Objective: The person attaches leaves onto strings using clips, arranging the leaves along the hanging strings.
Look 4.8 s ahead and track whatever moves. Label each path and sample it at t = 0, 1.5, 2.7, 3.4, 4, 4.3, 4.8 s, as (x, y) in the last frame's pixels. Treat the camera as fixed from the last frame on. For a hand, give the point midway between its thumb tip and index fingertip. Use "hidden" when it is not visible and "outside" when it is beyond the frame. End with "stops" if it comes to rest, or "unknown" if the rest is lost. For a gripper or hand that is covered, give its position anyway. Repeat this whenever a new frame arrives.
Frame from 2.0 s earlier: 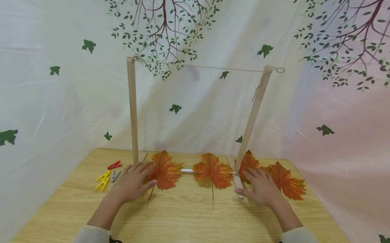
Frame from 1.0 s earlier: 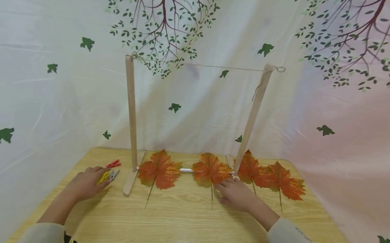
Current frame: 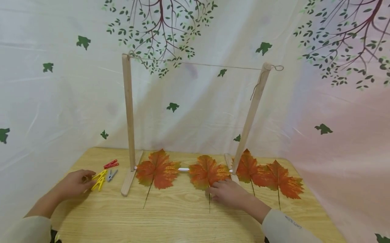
orange maple leaf: (208, 172) (202, 168) (210, 152) (215, 146) (219, 143) (221, 141) (224, 133)
yellow clothespin: (99, 175) (100, 175) (98, 165) (118, 158) (144, 151) (150, 148) (160, 134)
left hand: (97, 178) (101, 179) (98, 165) (119, 157) (141, 150) (149, 146) (163, 130)
right hand: (209, 197) (207, 185) (220, 141) (226, 133) (230, 122) (232, 118) (234, 108)

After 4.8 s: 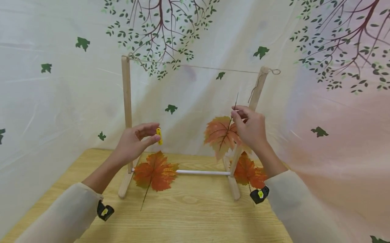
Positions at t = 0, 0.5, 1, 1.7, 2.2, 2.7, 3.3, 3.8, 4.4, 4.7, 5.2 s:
orange maple leaf: (222, 135) (228, 132) (231, 130) (233, 128) (235, 125) (236, 124) (235, 125) (234, 125) stops
yellow clothespin: (159, 136) (174, 125) (191, 116) (207, 94) (219, 77) (230, 63) (242, 60) (241, 63) (243, 69) stops
left hand: (161, 132) (177, 121) (194, 112) (211, 91) (225, 72) (236, 56) (249, 52) (248, 53) (249, 58) stops
right hand: (232, 110) (236, 105) (238, 102) (239, 99) (242, 94) (241, 93) (241, 95) (240, 95) (241, 94) stops

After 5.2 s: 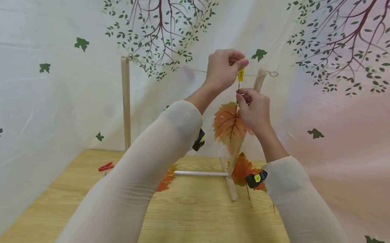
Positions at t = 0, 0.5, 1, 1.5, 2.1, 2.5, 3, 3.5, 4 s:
left hand: (247, 60) (248, 61) (250, 60) (249, 62) (233, 58) (203, 67) (179, 82) (154, 109) (128, 132)
right hand: (238, 93) (239, 90) (239, 88) (240, 90) (242, 93) (236, 99) (214, 115) (194, 135) (179, 156)

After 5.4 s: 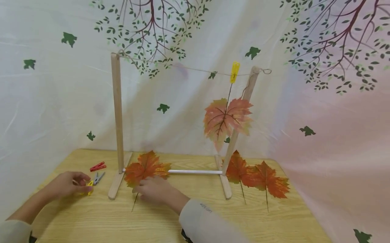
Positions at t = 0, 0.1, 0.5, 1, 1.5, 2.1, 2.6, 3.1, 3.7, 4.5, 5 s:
orange maple leaf: (147, 168) (147, 168) (150, 170) (158, 172) (173, 174) (169, 166) (166, 162) (166, 159) (167, 151) (180, 143) (192, 130)
yellow clothespin: (90, 186) (90, 186) (89, 186) (89, 186) (90, 186) (90, 188) (89, 185) (86, 174) (89, 160) (96, 149) (109, 145)
left hand: (92, 184) (93, 185) (93, 188) (92, 189) (92, 188) (89, 192) (87, 188) (85, 175) (87, 159) (95, 147) (107, 143)
right hand: (137, 196) (137, 196) (139, 199) (136, 196) (138, 189) (149, 169) (159, 154) (162, 146) (163, 136) (173, 112) (190, 96)

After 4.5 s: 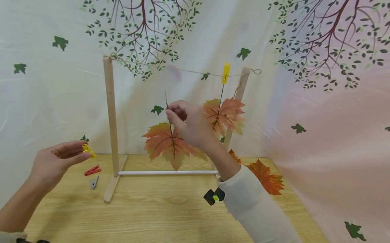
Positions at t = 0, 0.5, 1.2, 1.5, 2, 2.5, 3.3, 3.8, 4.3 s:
orange maple leaf: (172, 143) (184, 130) (193, 126) (195, 124) (197, 124) stops
yellow clothespin: (89, 151) (102, 146) (126, 128) (133, 114) (147, 91) (166, 74) (191, 59) (205, 62) (205, 65)
left hand: (89, 150) (101, 145) (127, 124) (134, 110) (150, 86) (170, 69) (197, 53) (209, 56) (209, 58)
right hand: (166, 113) (183, 97) (195, 93) (197, 92) (200, 93) stops

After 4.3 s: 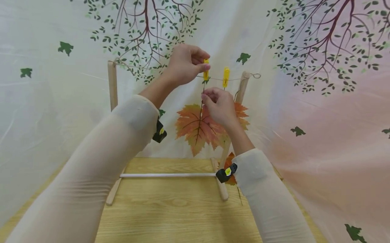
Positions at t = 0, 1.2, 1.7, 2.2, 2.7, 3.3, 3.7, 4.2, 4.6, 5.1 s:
yellow clothespin: (206, 70) (207, 73) (207, 75) (207, 76) stops
left hand: (210, 62) (211, 65) (213, 67) (212, 68) (209, 71) (202, 71) (194, 81) (172, 103) (158, 122) (135, 146)
right hand: (202, 96) (204, 88) (205, 89) (204, 91) (204, 94) (208, 94) (218, 98) (239, 103) (256, 118) (263, 139)

